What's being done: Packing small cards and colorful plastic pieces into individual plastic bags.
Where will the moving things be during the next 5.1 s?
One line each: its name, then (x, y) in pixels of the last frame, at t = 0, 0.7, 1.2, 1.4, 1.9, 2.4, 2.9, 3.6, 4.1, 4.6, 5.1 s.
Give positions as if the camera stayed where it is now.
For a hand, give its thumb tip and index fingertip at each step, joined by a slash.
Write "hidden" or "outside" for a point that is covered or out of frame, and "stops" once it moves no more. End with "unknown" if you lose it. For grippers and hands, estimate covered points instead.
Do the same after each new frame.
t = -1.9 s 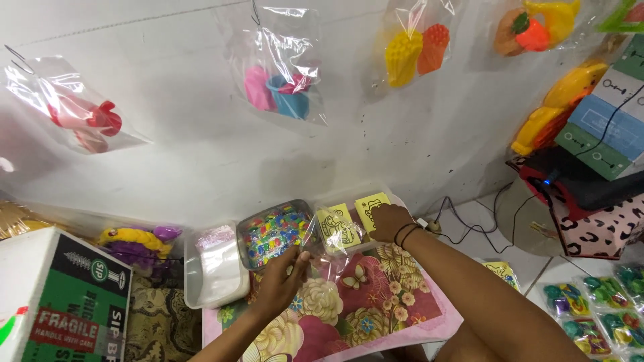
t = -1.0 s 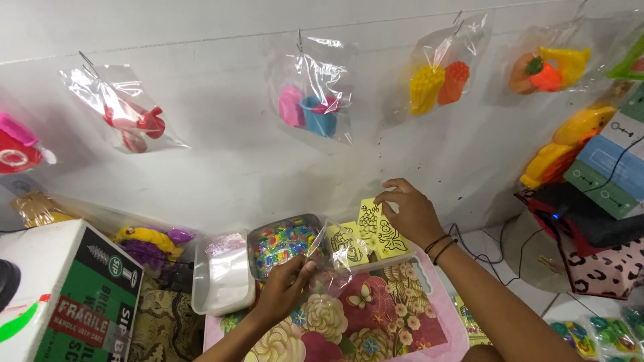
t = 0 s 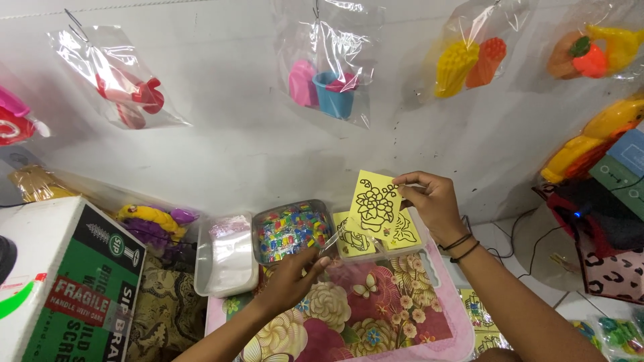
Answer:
yellow card with flower drawing: (374, 204) (364, 207) (350, 234) (347, 232) (346, 237) (342, 244) (339, 255) stops
clear plastic bag: (337, 248) (327, 257) (335, 259) (334, 257) (341, 249) (342, 248) (341, 253) stops
left hand: (326, 261)/(322, 272) (321, 251)/(322, 260) (327, 255)/(330, 256) (324, 251)/(327, 253) (330, 252)/(333, 251) stops
right hand: (401, 192)/(394, 184) (395, 205)/(390, 186) (380, 226)/(370, 210) (374, 215)/(367, 208) (368, 224)/(364, 213) (362, 226)/(353, 217) (358, 235)/(348, 226) (357, 240)/(348, 233) (360, 243)/(355, 241) (354, 239)/(352, 238) (349, 241)/(352, 241)

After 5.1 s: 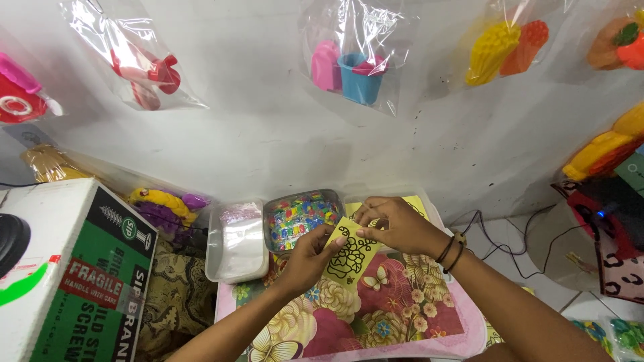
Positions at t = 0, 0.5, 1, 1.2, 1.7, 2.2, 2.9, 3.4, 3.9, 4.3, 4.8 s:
yellow card with flower drawing: (351, 251) (349, 253) (349, 247) (348, 248) (346, 248) (344, 244) (335, 234) (310, 229) (290, 225) (277, 228) (276, 230)
clear plastic bag: (354, 245) (353, 246) (353, 240) (352, 241) (350, 241) (348, 236) (340, 224) (314, 217) (292, 212) (279, 215) (279, 217)
left hand: (342, 239)/(346, 240) (341, 239)/(346, 240) (339, 237)/(343, 237) (338, 237)/(343, 239) (339, 237)/(343, 237) (341, 242)/(342, 232) (332, 239)/(332, 229) (314, 232)/(308, 224) (290, 229)/(287, 222) (276, 231)/(272, 222) (275, 233)/(272, 227)
right hand: (362, 233)/(364, 234) (358, 236)/(359, 236) (357, 229)/(358, 228) (356, 230)/(356, 230) (358, 232)/(355, 231) (364, 225)/(363, 225) (368, 200)/(370, 206) (368, 188)/(367, 194) (341, 238)/(331, 231) (332, 252)/(327, 241) (331, 250)/(333, 244)

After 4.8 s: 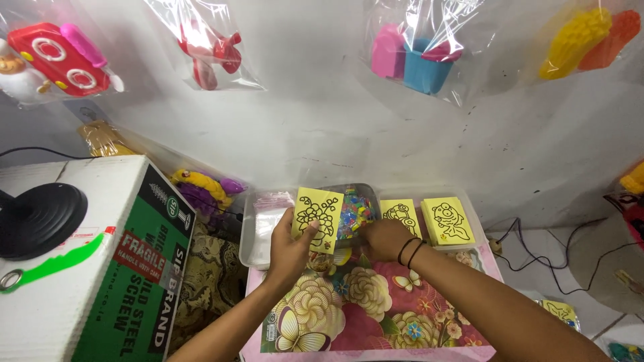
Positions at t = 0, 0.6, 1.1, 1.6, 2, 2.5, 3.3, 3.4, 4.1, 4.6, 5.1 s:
yellow card with flower drawing: (317, 219) (320, 218) (323, 218) (333, 217) (340, 219) (343, 214) (382, 231) (384, 233) (383, 249) (368, 258) (368, 261)
clear plastic bag: (320, 206) (324, 205) (328, 203) (337, 204) (346, 206) (347, 202) (393, 221) (396, 222) (398, 244) (380, 252) (378, 255)
strip of colorful plastic pieces: hidden hidden hidden hidden (368, 225) (406, 236) hidden hidden hidden (403, 230) (409, 231)
left hand: (316, 223)/(313, 216) (318, 223)/(315, 215) (324, 222)/(321, 215) (332, 223)/(329, 216) (342, 226)/(337, 220) (345, 220)/(340, 213) (378, 243)/(375, 226) (382, 246)/(378, 228) (375, 262)/(378, 243) (363, 265)/(361, 250) (366, 263)/(362, 255)
right hand: (365, 244)/(367, 239) (362, 242)/(371, 240) (363, 244)/(371, 241) (365, 245)/(376, 240) (379, 229)/(384, 230) (402, 212)/(396, 211) (408, 240)/(408, 235) (408, 241)/(413, 239) (402, 234)/(392, 222) (416, 221)/(413, 221) (421, 214)/(416, 214)

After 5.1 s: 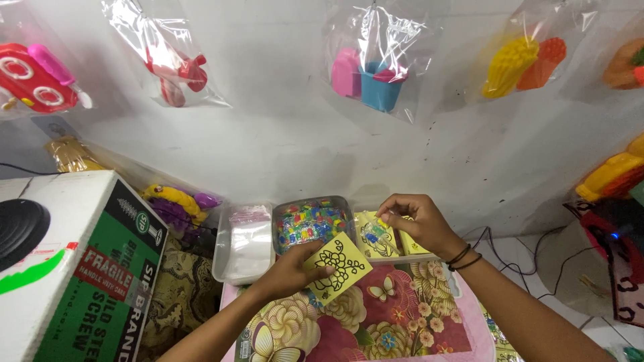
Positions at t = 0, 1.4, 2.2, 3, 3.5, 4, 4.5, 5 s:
yellow card with flower drawing: (336, 267) (347, 278) (339, 274) (331, 270) stops
clear plastic bag: (346, 261) (361, 268) (354, 267) (343, 263) stops
strip of colorful plastic pieces: (373, 236) (350, 261) (348, 259) (350, 244) (351, 235) (342, 244) stops
left hand: (333, 270)/(331, 262) (343, 274)/(345, 265) (337, 275)/(339, 264) (325, 265)/(328, 257) (328, 265)/(333, 258) stops
right hand: (384, 219)/(379, 220) (369, 265)/(381, 261) (368, 265)/(372, 259) (376, 227)/(371, 220) (365, 236)/(362, 232) stops

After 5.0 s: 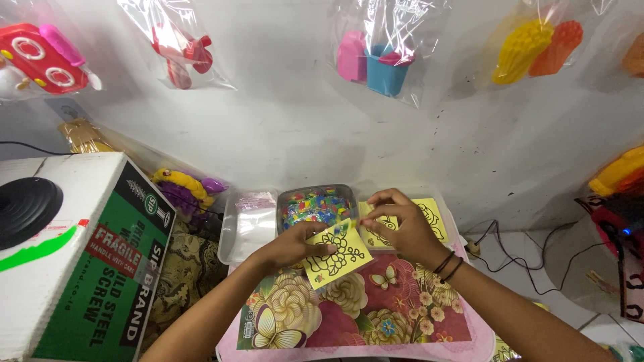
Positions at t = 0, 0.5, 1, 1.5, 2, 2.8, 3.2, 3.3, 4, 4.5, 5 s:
yellow card with flower drawing: (335, 253) (335, 258) (335, 257) (338, 257) (341, 260) (338, 269) (341, 270) (344, 266) (349, 251) stops
clear plastic bag: (345, 248) (346, 253) (347, 252) (349, 251) (353, 253) (353, 263) (356, 263) (359, 260) (366, 249) stops
strip of colorful plastic pieces: (346, 228) (387, 213) (393, 218) (386, 229) (353, 233) (347, 252) (347, 256) (346, 250) (350, 238) stops
left hand: (331, 249)/(337, 241) (331, 255)/(337, 246) (332, 255)/(337, 248) (333, 256)/(338, 246) (336, 258)/(341, 250) (334, 265)/(343, 253) (337, 268)/(343, 255) (340, 266)/(341, 252) (335, 241)/(333, 237) (333, 248)/(335, 251) (334, 246)/(332, 255)
right hand: (367, 224)/(366, 220) (409, 213)/(418, 219) (411, 212)/(423, 214) (397, 220)/(404, 223) (374, 233)/(376, 236) (367, 252)/(379, 246) (362, 254)/(368, 254) (362, 250)/(371, 251) (368, 238)/(368, 240) stops

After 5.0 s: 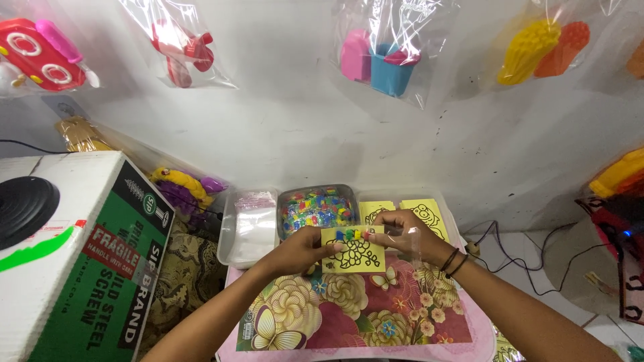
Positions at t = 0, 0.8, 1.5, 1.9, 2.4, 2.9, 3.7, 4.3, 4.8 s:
yellow card with flower drawing: (353, 249) (353, 255) (353, 257) (355, 257) (355, 255) (353, 253) (312, 207) (306, 218) (307, 222)
clear plastic bag: (370, 247) (368, 251) (368, 254) (369, 253) (369, 251) (367, 250) (322, 197) (318, 208) (317, 213)
strip of colorful plastic pieces: (351, 235) (343, 240) (342, 242) (341, 242) (341, 241) (339, 238) (293, 200) (289, 210) (289, 216)
left hand: (336, 246)/(333, 255) (334, 252)/(330, 258) (340, 255)/(318, 270) (341, 255)/(321, 272) (338, 256)/(321, 271) (337, 251)/(325, 266) (302, 210)/(304, 229) (293, 218)/(293, 238) (292, 226)/(293, 246)
right hand: (370, 236)/(374, 238) (363, 239)/(375, 245) (363, 240)/(381, 247) (360, 238)/(365, 240) (360, 239)/(372, 242) (360, 232)/(375, 239) (352, 246)/(353, 242) (324, 263)/(309, 251) (313, 262)/(323, 267)

